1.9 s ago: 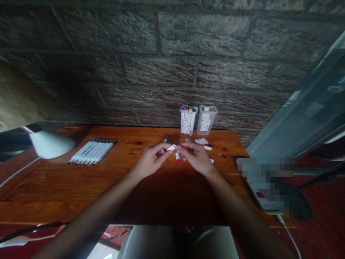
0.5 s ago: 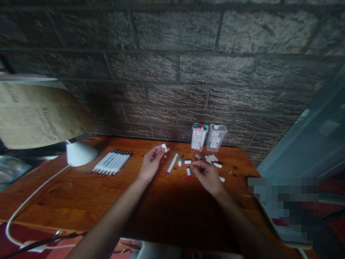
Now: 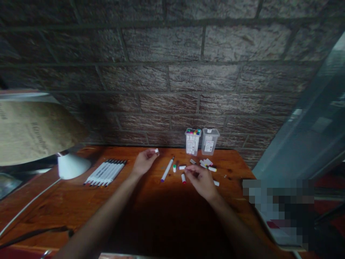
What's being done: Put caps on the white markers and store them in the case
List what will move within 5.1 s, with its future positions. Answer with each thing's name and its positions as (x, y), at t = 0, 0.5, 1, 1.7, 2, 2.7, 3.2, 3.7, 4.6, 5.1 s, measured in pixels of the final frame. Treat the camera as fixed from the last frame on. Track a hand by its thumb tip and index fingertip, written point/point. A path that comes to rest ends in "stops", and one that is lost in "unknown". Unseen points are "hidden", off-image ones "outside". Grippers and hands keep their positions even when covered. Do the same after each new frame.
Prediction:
white marker with purple end: (167, 169) (167, 169) (167, 169) (169, 170) (169, 155) (157, 153) (165, 153) (175, 157) (173, 157) (170, 158)
white cap with purple top: (182, 168) (182, 168) (182, 168) (182, 168) (182, 168) (182, 167) (196, 153) (196, 150) (196, 153) (187, 162)
left hand: (158, 153)/(158, 153) (157, 150)/(156, 150) (156, 152)/(154, 150) (170, 169)/(166, 172) (167, 157)/(168, 157) (165, 156)/(170, 154) (171, 159)/(177, 162) (178, 166)/(180, 169) (179, 169)/(179, 165) (178, 170)/(180, 164)
right hand: (187, 171)/(184, 171) (187, 170)/(184, 171) (189, 169)/(186, 169) (192, 166)/(189, 167) (191, 166)/(188, 166) (183, 167)/(181, 166) (194, 157)/(193, 153) (195, 153)/(196, 148) (200, 151)/(198, 151) (190, 162)/(190, 161)

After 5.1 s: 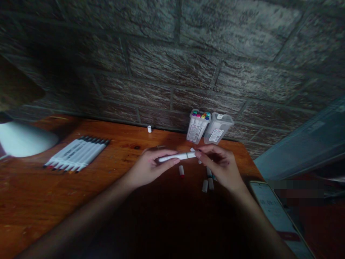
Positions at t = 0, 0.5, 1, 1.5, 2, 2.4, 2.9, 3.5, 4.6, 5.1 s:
white marker with purple end: (175, 157) (186, 177) (185, 170) (179, 157) (181, 147) (183, 145) (186, 144) (222, 98) hidden hidden
white cap with purple top: (192, 155) (205, 178) (200, 171) (200, 153) (205, 146) (208, 148) (212, 145) (251, 93) hidden hidden
left hand: (178, 163)/(180, 155) (187, 183)/(192, 174) (181, 176)/(186, 167) (175, 162)/(179, 159) (171, 153)/(171, 144) (167, 149)/(169, 139) (167, 149)/(169, 140) (159, 140)/(162, 137) (162, 142)/(158, 155) (145, 141)/(148, 140)
right hand: (197, 155)/(197, 153) (223, 140)/(198, 147) (207, 144)/(192, 156) (193, 159)/(195, 150) (208, 144)/(206, 143) (209, 147)/(208, 143) (211, 147)/(210, 143) (247, 96)/(241, 98) (217, 144)/(217, 157) (219, 144)/(218, 156)

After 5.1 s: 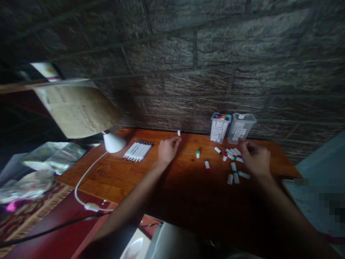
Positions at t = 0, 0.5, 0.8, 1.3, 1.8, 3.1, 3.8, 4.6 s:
white marker with red tip: (146, 152) (167, 146) (184, 141) (190, 146) (191, 146) (199, 151) (224, 145) (224, 153)
right hand: (239, 140)/(240, 151) (243, 139)/(239, 148) (238, 139)/(235, 148) (224, 146)/(223, 155) (217, 150)/(220, 161) (201, 164)/(202, 160) (229, 147)/(224, 139) (223, 148)/(215, 153)

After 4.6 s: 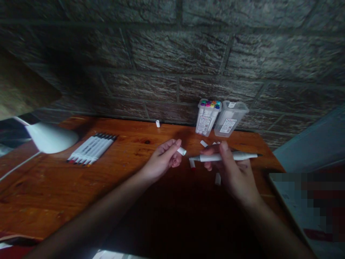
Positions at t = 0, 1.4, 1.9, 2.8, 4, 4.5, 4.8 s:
white marker with red tip: (224, 157) (234, 158) (234, 147) (239, 145) (244, 144) (260, 138) (261, 138)
white cap with green top: (182, 151) (179, 153) (181, 151) (183, 150) (172, 153) stops
left hand: (184, 143)/(179, 152) (181, 144)/(182, 151) (183, 146)/(182, 152) (184, 147)/(182, 151) (177, 156)/(176, 155) (192, 169)/(202, 163) (190, 169)/(201, 167)
right hand: (218, 147)/(207, 153) (210, 150)/(209, 156) (223, 138)/(215, 146) (232, 133)/(220, 142) (235, 131)/(226, 141) (254, 127)/(244, 136) (254, 127)/(243, 136)

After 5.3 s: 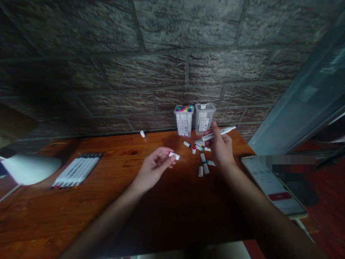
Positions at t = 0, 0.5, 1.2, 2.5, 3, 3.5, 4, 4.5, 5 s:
white marker with red tip: (218, 134) (197, 145) (193, 148) (192, 154) (177, 171) (175, 176) (174, 147) (174, 148) (176, 150)
white cap with red top: (174, 156) (170, 153) (174, 157) (172, 162) (153, 178) (151, 182) (159, 159) stops
white cap with red top: (194, 150) (194, 150) (194, 150) (194, 150) (194, 150) (194, 150) (194, 144) (194, 137) (192, 140)
left hand: (175, 159)/(175, 155) (173, 158)/(170, 151) (174, 164)/(174, 156) (167, 158)/(169, 170) (136, 143)/(156, 150) (137, 143)/(157, 155) (169, 158)/(171, 156) stops
right hand: (212, 124)/(204, 135) (188, 138)/(185, 145) (181, 144)/(177, 151) (187, 146)/(195, 160) (172, 161)/(177, 177) (168, 164)/(171, 179) (177, 161)/(183, 160) (193, 140)/(193, 138) (193, 140)/(192, 138)

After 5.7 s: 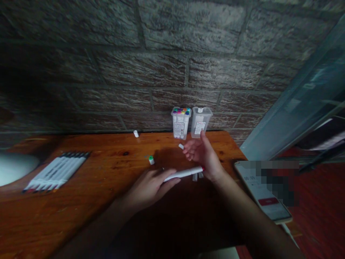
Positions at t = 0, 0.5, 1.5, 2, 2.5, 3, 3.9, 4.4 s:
white marker with red tip: (181, 174) (180, 178) (172, 153) (171, 151) (170, 161) (206, 103) hidden hidden
white cap with red top: hidden hidden (153, 164) (151, 155) (158, 154) hidden hidden hidden
white cap with red top: (199, 170) (194, 175) (190, 144) (189, 148) hidden hidden hidden hidden
left hand: (176, 184)/(181, 178) (177, 186)/(178, 181) (165, 164)/(165, 159) (158, 158)/(157, 152) (161, 162)/(161, 146) (143, 146)/(147, 157) (140, 146)/(145, 153) (119, 149)/(116, 150)
right hand: (202, 132)/(185, 149) (190, 144)/(187, 167) (193, 141)/(190, 140) (191, 141)/(191, 144) (169, 168)/(167, 177) (201, 101)/(201, 100) (187, 114)/(185, 118) (190, 141)/(190, 153)

